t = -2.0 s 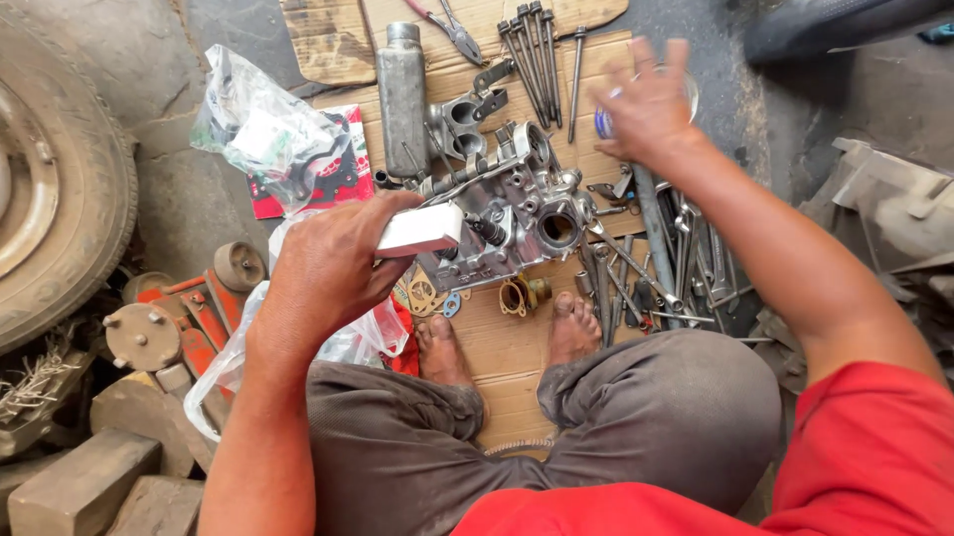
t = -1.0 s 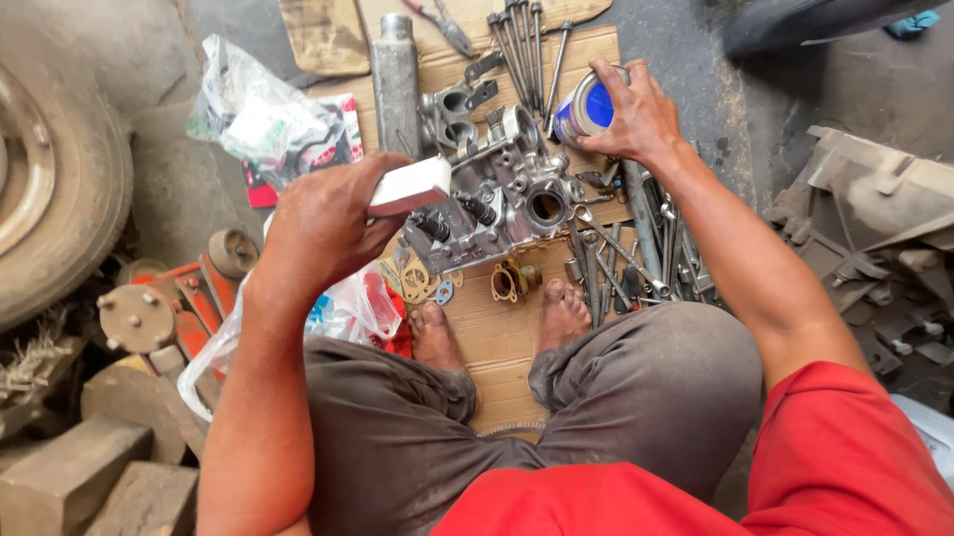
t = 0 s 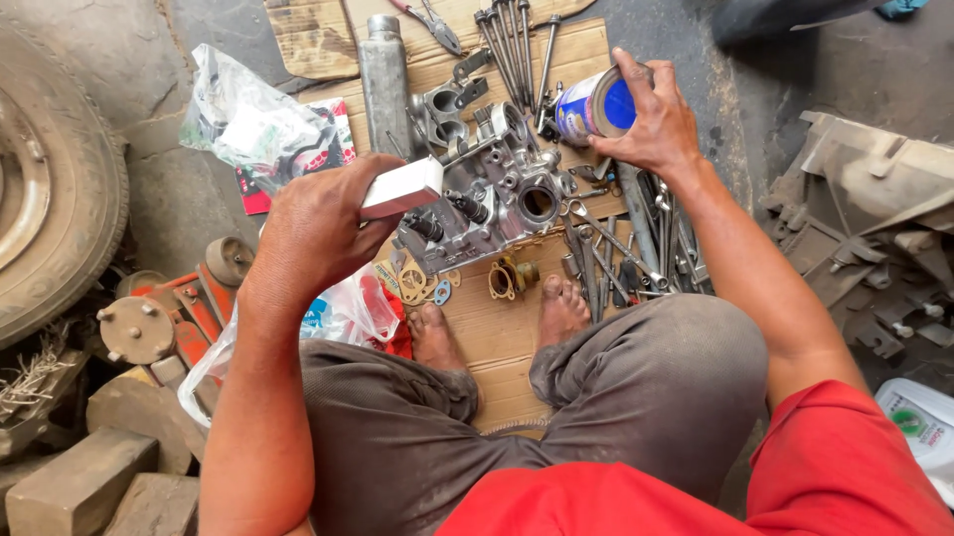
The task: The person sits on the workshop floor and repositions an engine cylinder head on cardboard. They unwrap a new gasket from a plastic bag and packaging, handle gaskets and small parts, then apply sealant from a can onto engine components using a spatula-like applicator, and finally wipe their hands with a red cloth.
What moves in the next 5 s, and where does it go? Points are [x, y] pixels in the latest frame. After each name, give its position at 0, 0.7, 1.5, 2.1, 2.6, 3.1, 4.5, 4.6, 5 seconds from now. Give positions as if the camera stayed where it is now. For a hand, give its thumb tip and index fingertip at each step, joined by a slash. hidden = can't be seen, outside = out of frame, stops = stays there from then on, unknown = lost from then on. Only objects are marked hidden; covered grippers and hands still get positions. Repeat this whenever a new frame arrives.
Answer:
blue tin can: [595, 109] [629, 99] [628, 95] [587, 122] [605, 101] [595, 95] [597, 93] [603, 93] [596, 102]
right hand: [594, 145]/[617, 53] [624, 127]/[670, 40] [626, 129]/[672, 42] [575, 165]/[580, 82] [594, 112]/[635, 56] [578, 120]/[612, 43] [579, 123]/[618, 34] [587, 125]/[625, 33] [568, 133]/[602, 42]

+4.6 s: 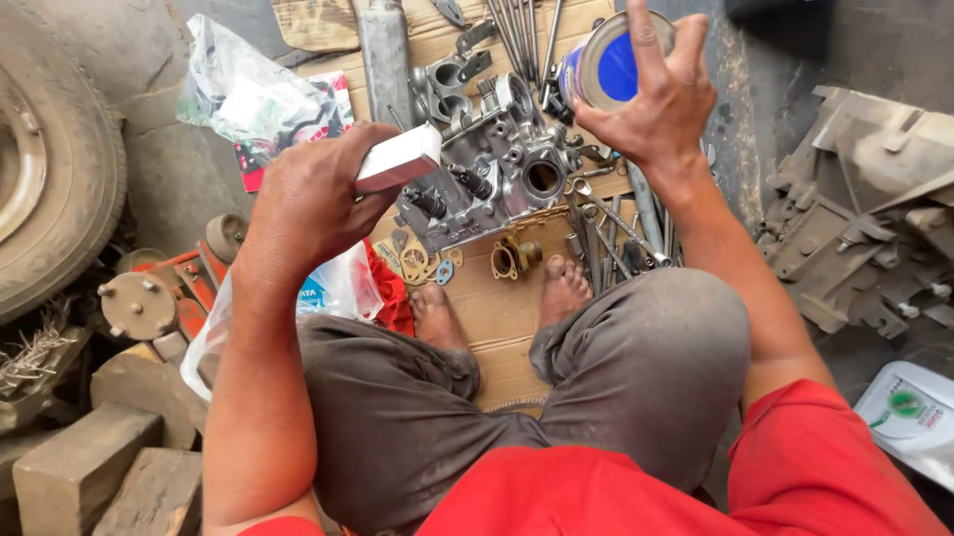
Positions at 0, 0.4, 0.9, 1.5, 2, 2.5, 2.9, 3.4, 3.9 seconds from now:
small white box: [398, 158] [395, 165] [403, 167] [467, 144] [606, 112] [582, 83] [545, 113] [432, 73] [399, 50]
blue tin can: [611, 65] [604, 76] [635, 79] [777, 64] [740, 63] [672, 116] [755, 79] [869, 115] [737, 146]
curved metal bracket: hidden hidden hidden hidden hidden hidden [615, 125] [508, 51] [483, 32]
left hand: [398, 183]/[391, 134] [393, 188]/[387, 139] [400, 194]/[394, 144] [485, 173]/[454, 150] [632, 141]/[608, 143] [576, 135]/[566, 138] [567, 151]/[559, 159] [472, 90]/[463, 116] [445, 72]/[441, 93]
right hand: [594, 100]/outside [574, 109]/[612, 10] [637, 84]/outside outside outside [798, 60]/[674, 38] [908, 24]/[795, 11] outside/[827, 39] [796, 185]/[728, 149]

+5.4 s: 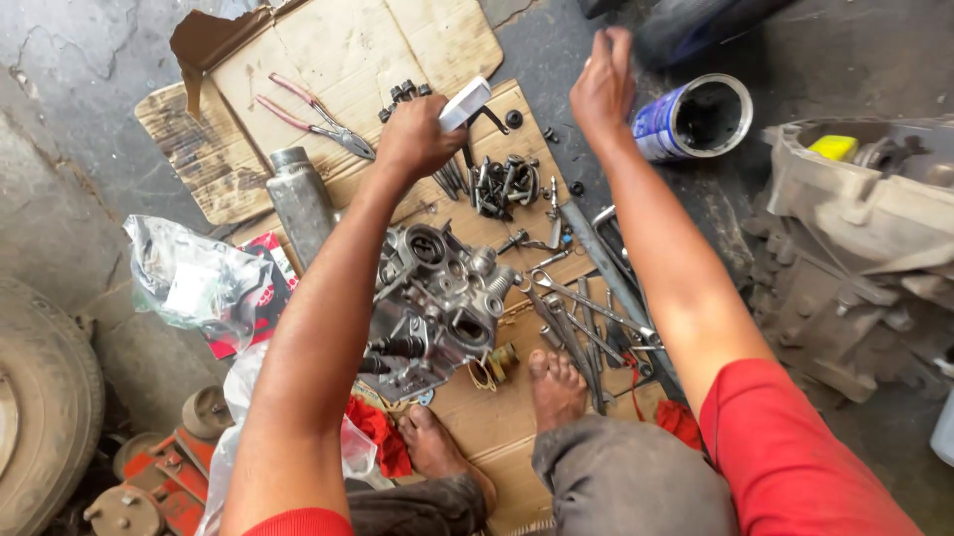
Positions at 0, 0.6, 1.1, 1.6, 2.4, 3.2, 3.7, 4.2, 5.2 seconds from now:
small white box: [464, 104] [435, 44] [411, 52] [216, 399] [218, 428] [238, 401] [238, 387] [240, 386] [248, 387]
curved metal bracket: [484, 115] [456, 57] [440, 79] [440, 79] hidden hidden hidden hidden hidden
metal ring and bolt bunch: [520, 182] [520, 182] [520, 182] [515, 180] [569, 131] [577, 111] stops
steel bolt: hidden hidden hidden hidden [532, 185] [532, 148] [532, 127] stops
left hand: [453, 129]/[443, 124] [437, 72]/[422, 67] [416, 77]/[395, 83] [254, 408]/[229, 398] [276, 423]/[249, 411] [289, 409]/[266, 393] [291, 402]/[269, 382] [296, 404]/[276, 380] [296, 407]/[280, 381]
right hand: [588, 62]/[596, 33] [602, 68]/[601, 56] [543, 143]/[541, 142] [511, 182]/[505, 159] [569, 122]/[553, 103] [549, 182]/[534, 175] [541, 155]/[546, 148] [544, 170]/[543, 160] [528, 181]/[531, 177]

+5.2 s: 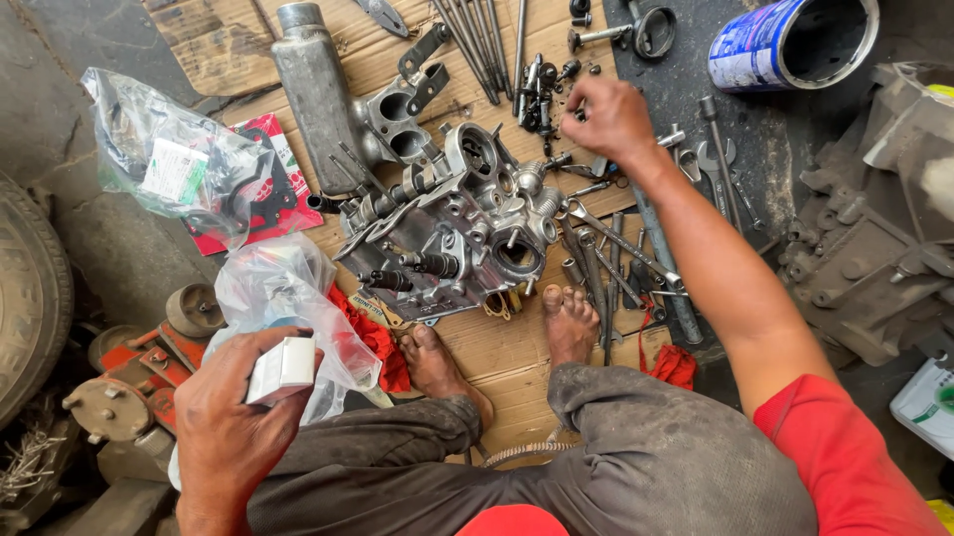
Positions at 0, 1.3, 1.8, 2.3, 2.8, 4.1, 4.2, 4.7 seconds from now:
small white box: [282, 371] outside [464, 421] [475, 443] [475, 443] hidden hidden hidden
red cloth: [373, 341] [373, 341] [373, 341] [370, 339] outside [499, 470] [517, 495] [496, 461]
handful of small nuts: [578, 113] [666, 261] [626, 444] [576, 422] [576, 411] hidden hidden hidden
left hand: [312, 365]/[293, 333] [438, 415]/[409, 376] [457, 318]/[429, 302] [377, 378]/[362, 364] outside [518, 488]/[502, 476] [497, 490]/[478, 479] [456, 463]/[470, 448]
right hand: [574, 111]/[579, 106] [666, 232]/[633, 240] [713, 438]/[633, 411] [658, 414]/[576, 384] [649, 395]/[577, 381] [577, 451]/[521, 450] [570, 497]/[505, 487] outside/[467, 526]

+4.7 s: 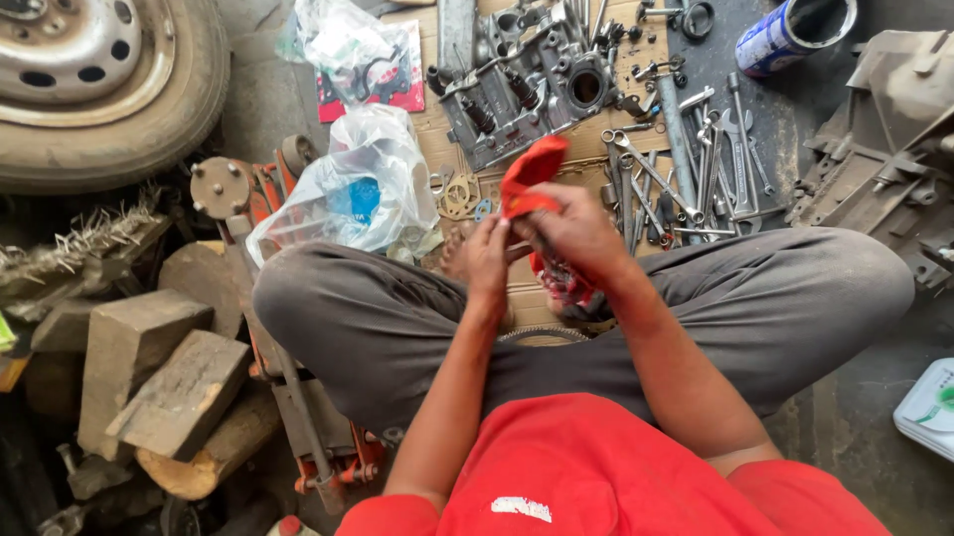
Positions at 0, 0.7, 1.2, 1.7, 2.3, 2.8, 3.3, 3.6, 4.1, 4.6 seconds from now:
red cloth: [540, 201] [564, 225] [554, 204] [540, 197] [555, 213] [532, 197] [552, 216] [577, 209] [572, 199] [589, 183]
handful of small nuts: hidden [537, 235] hidden hidden [542, 230] [544, 239] [546, 246] [556, 245] hidden hidden
left hand: [502, 220]/[514, 222] [525, 218]/[554, 202] [531, 194]/[558, 170] [533, 203]/[557, 182] [533, 192]/[562, 167] [529, 203]/[550, 193] [515, 200]/[538, 186] [503, 205]/[535, 182] [517, 199]/[553, 176] [554, 204]/[591, 196]
right hand: [529, 208]/[516, 200] [616, 224]/[596, 223] [548, 254]/[546, 225] [531, 241]/[523, 216] [621, 187]/[610, 185] [540, 211]/[557, 236] [610, 180]/[600, 191] [666, 179]/[657, 172] [562, 258]/[566, 252] [565, 236]/[565, 227]

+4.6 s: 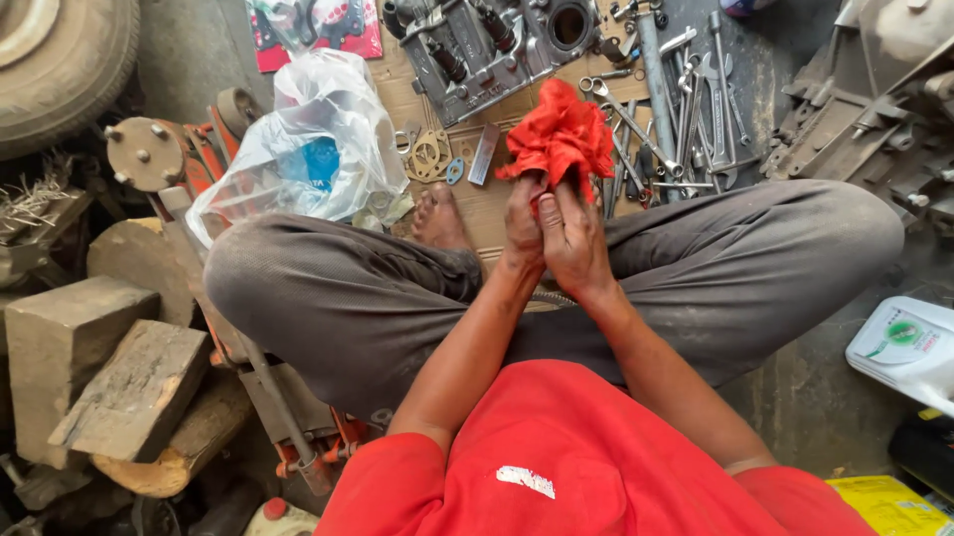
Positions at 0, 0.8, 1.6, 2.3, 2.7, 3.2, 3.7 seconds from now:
red cloth: [558, 141] [549, 182] [523, 149] [338, 222] [378, 270] [472, 140] [492, 167]
handful of small nuts: hidden [540, 190] hidden hidden hidden [576, 126] [576, 126]
left hand: [524, 166]/[562, 156] [500, 163]/[538, 138] [502, 178]/[544, 149] [346, 246]/[346, 223] [378, 288]/[368, 250] [495, 169]/[477, 168] [488, 180]/[484, 172]
right hand: [540, 201]/[538, 192] [611, 173]/[610, 165] [591, 160]/[575, 162] [570, 143]/[561, 140] [561, 133]/[550, 130] [527, 151]/[464, 161] [519, 131]/[486, 151]

